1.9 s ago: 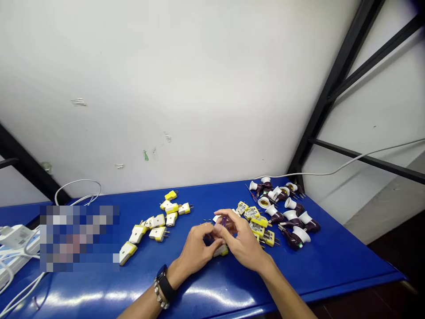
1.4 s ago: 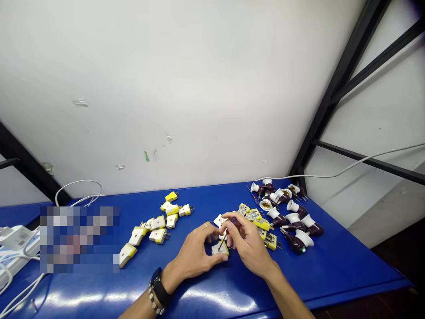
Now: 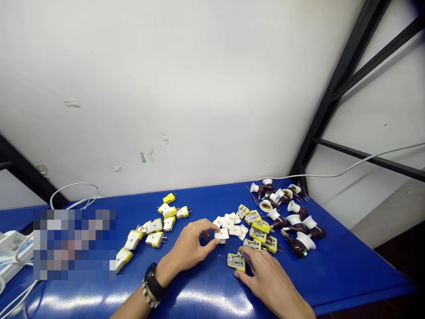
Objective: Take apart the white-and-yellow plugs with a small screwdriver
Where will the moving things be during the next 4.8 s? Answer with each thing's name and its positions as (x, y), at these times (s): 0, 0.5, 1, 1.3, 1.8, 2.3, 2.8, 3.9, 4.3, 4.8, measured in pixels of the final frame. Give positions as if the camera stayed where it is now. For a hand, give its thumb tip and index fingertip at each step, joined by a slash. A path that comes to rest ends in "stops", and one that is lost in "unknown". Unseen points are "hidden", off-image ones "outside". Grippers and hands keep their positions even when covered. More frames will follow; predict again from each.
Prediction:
small purple-handled screwdriver: (246, 258) (255, 257) (247, 256) (253, 268) (247, 261) (243, 241) (229, 244) (224, 240) (219, 239) (215, 239)
white-and-yellow plug: (236, 261) (243, 252) stops
white-and-yellow plug: (154, 226) (154, 226) (154, 226) (154, 226) (154, 226) (193, 252) (215, 260) stops
left hand: (217, 240)/(220, 234) (215, 242)/(217, 239) (207, 237)/(210, 241) (177, 230)/(182, 226) (150, 234)/(155, 221) (186, 257)/(192, 242) (209, 266)/(218, 253) (214, 250)/(217, 256) (215, 249)/(217, 255) (217, 249)/(220, 247)
right hand: (240, 272)/(236, 251) (244, 250)/(240, 250) (239, 254)/(234, 254) (244, 243)/(239, 245) (245, 235)/(242, 238) (248, 230)/(241, 230) (223, 241)/(218, 241) (214, 236)/(208, 232) (210, 239)/(203, 228) (215, 235)/(204, 226)

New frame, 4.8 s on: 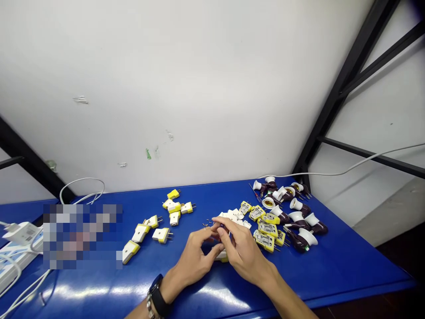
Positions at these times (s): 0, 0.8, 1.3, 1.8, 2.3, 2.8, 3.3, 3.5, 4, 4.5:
small purple-handled screwdriver: (220, 233) (223, 235) (242, 223) (231, 258) (263, 255) (275, 223) (243, 238) (229, 237) stops
white-and-yellow plug: (222, 255) (220, 254) (220, 253) (220, 259) (241, 252) (260, 222) stops
white-and-yellow plug: (161, 235) (161, 235) (161, 235) (161, 235) (161, 235) (162, 235) (197, 263) (216, 256) (217, 254) (220, 257)
left hand: (222, 243)/(225, 241) (225, 259)/(220, 240) (205, 232)/(211, 226) (218, 272)/(221, 262) (225, 234)/(229, 216) (163, 240)/(169, 228) (200, 273)/(199, 259) (217, 264)/(219, 253) (218, 260)/(220, 250) (216, 247)/(222, 254)
right hand: (220, 229)/(209, 220) (225, 227)/(216, 224) (253, 215)/(246, 212) (229, 272)/(223, 254) (249, 263)/(246, 245) (265, 216)/(263, 223) (235, 229)/(232, 248) (223, 230)/(222, 251) (219, 231)/(221, 251) (214, 232)/(216, 236)

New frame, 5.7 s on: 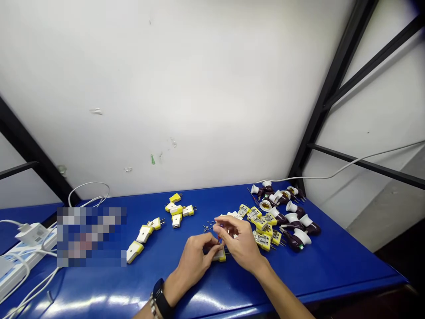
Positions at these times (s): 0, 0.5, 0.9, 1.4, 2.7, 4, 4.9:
small purple-handled screwdriver: (223, 234) (216, 233) (220, 232) (230, 227) (250, 224) (226, 251) (269, 230)
white-and-yellow plug: (220, 254) (219, 255) (219, 256) (219, 253) (217, 251) (215, 254) (251, 230)
white plug cover: hidden hidden hidden hidden (206, 229) (217, 233) hidden
left hand: (219, 244)/(219, 251) (219, 245)/(222, 244) (218, 244)/(223, 246) (219, 252)/(221, 250) (207, 226)/(209, 230) (212, 236)/(222, 236) (179, 216)/(183, 208)
right hand: (214, 226)/(211, 222) (217, 225)/(209, 225) (216, 228)/(207, 218) (228, 220)/(220, 220) (256, 216)/(247, 218) (223, 267)/(220, 246) (258, 223)/(253, 224)

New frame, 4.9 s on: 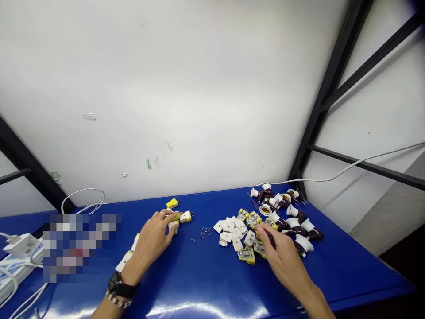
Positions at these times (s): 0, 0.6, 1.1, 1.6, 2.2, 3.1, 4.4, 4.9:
small purple-handled screwdriver: (269, 237) (275, 238) (240, 248) (225, 246) (224, 244) (225, 242) (219, 238) (219, 231)
white-and-yellow plug: (250, 238) (244, 232) stops
white-and-yellow plug: (173, 216) (172, 215) (215, 263) (217, 265) (218, 265) (219, 266) (220, 268) (219, 264)
left hand: (176, 222)/(180, 214) (171, 216)/(173, 210) (212, 272)/(216, 256) (216, 266)/(221, 258) (214, 256)/(218, 267) (214, 254)/(221, 259) (221, 256)/(219, 263) (220, 248)/(219, 255)
right hand: (257, 230)/(253, 231) (275, 224)/(267, 230) (236, 240)/(230, 253) (220, 244)/(218, 255) (217, 241)/(218, 250) (213, 239)/(209, 236) (211, 235)/(209, 242) (212, 238)/(206, 225)

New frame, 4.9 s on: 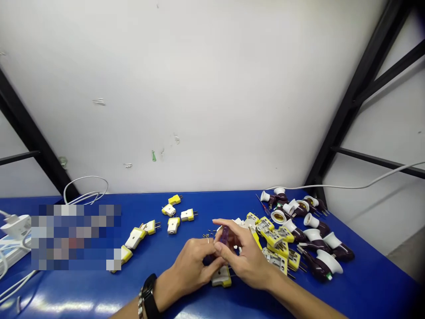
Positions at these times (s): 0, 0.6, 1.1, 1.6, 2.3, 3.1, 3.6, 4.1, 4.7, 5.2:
small purple-handled screwdriver: (224, 236) (232, 231) (235, 233) (229, 244) (227, 243) (227, 241) (226, 242) (238, 225) (253, 207) (254, 208)
white-and-yellow plug: (222, 276) (220, 274) (221, 270) (223, 270) (225, 271) (223, 268) (223, 268) (223, 268) (239, 284) (249, 290)
white plug cover: hidden hidden hidden hidden hidden (219, 261) (207, 243) (230, 241) stops
left hand: (223, 256)/(223, 265) (217, 289)/(221, 268) (218, 283)/(222, 264) (222, 278)/(225, 262) (223, 261)/(224, 267) (220, 273)/(220, 256) (206, 234)/(210, 240) (216, 253)/(223, 240) (235, 296)/(242, 291) (239, 292)/(251, 274)
right hand: (215, 243)/(209, 227) (225, 223)/(222, 221) (228, 230)/(224, 227) (222, 243)/(217, 240) (224, 238)/(212, 229) (219, 241)/(222, 251) (219, 241)/(224, 252) (230, 223)/(233, 234) (247, 203)/(251, 216) (247, 197)/(243, 210)

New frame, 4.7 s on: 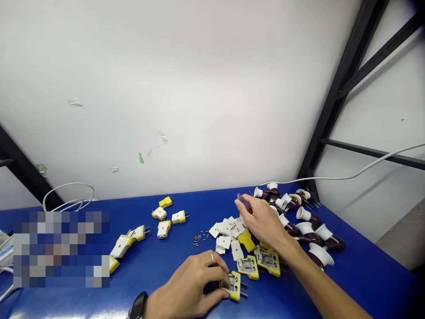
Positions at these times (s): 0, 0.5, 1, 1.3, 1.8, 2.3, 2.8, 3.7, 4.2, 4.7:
small purple-handled screwdriver: (244, 204) (245, 206) (241, 211) (239, 207) (232, 212) (221, 240) (219, 237) (214, 240) (211, 240) (212, 237)
white-and-yellow plug: (231, 285) (242, 291) (245, 295) stops
white-and-yellow plug: (163, 229) (163, 229) (163, 229) (164, 230) (176, 229) (212, 267) stops
left hand: (228, 298)/(235, 292) (233, 293)/(244, 273) (224, 276)/(236, 267) (171, 229)/(166, 221) (175, 237)/(171, 240) (205, 275)/(204, 270) (212, 251)/(217, 261) (212, 253)/(218, 266) (213, 253)/(220, 265) (215, 251)/(215, 259)
right hand: (238, 200)/(242, 213) (237, 195)/(234, 208) (237, 193)/(229, 204) (246, 188)/(236, 195) (240, 194)/(229, 203) (214, 234)/(209, 237) (212, 237)/(205, 238) (210, 234)/(199, 238) (210, 236)/(196, 229) (207, 238)/(198, 230)

